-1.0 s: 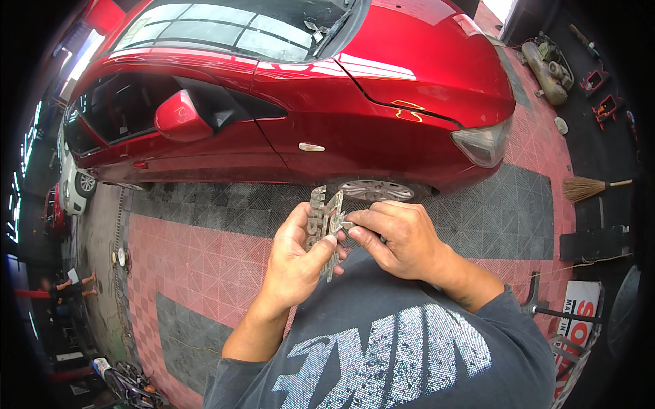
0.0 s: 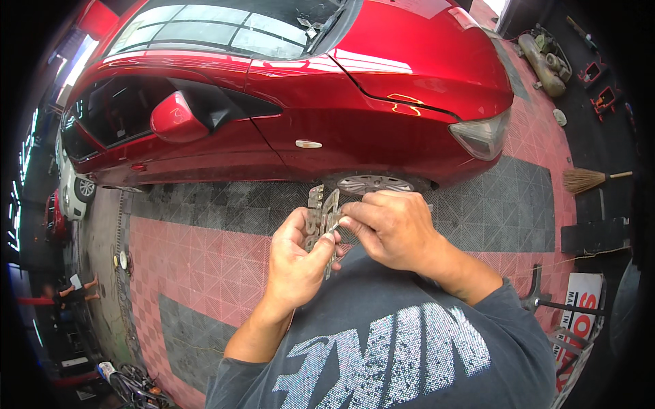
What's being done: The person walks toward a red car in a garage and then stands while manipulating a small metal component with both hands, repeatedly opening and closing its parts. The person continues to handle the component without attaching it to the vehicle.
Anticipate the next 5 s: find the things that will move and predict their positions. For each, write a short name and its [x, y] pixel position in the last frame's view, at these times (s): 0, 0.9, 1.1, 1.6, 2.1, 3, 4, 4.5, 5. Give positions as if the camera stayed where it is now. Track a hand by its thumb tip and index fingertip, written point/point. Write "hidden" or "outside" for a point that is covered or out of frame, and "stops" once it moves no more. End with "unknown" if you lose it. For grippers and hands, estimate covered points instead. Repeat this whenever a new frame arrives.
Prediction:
bunch of metal letter emblems: [323, 225] [329, 228] [330, 229] [328, 230] [321, 229] [319, 229] [324, 234] [333, 227] [342, 231]
left hand: [331, 234]/[332, 222] [338, 236]/[336, 227] [340, 236]/[337, 228] [337, 237]/[336, 228] [330, 235]/[331, 223] [328, 236]/[329, 225] [334, 241]/[332, 226] [343, 234]/[333, 215] [352, 243]/[343, 226]
right hand: [347, 222]/[349, 213] [353, 232]/[356, 223] [354, 232]/[358, 225] [355, 230]/[357, 224] [348, 229]/[350, 220] [343, 226]/[342, 219] [351, 216]/[344, 216] [349, 231]/[348, 225] [364, 188]/[377, 191]

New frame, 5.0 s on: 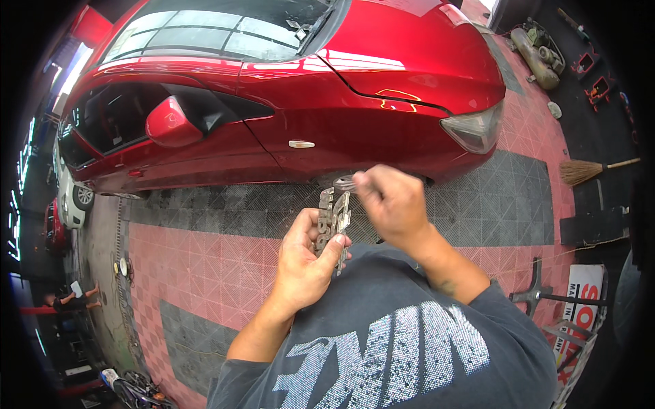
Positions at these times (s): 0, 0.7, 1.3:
left hand: [343, 236]/[334, 220] [333, 225]/[321, 202] [323, 218]/[297, 195]
right hand: [353, 181]/[366, 184] [337, 237]/[338, 222] [338, 246]/[337, 228]

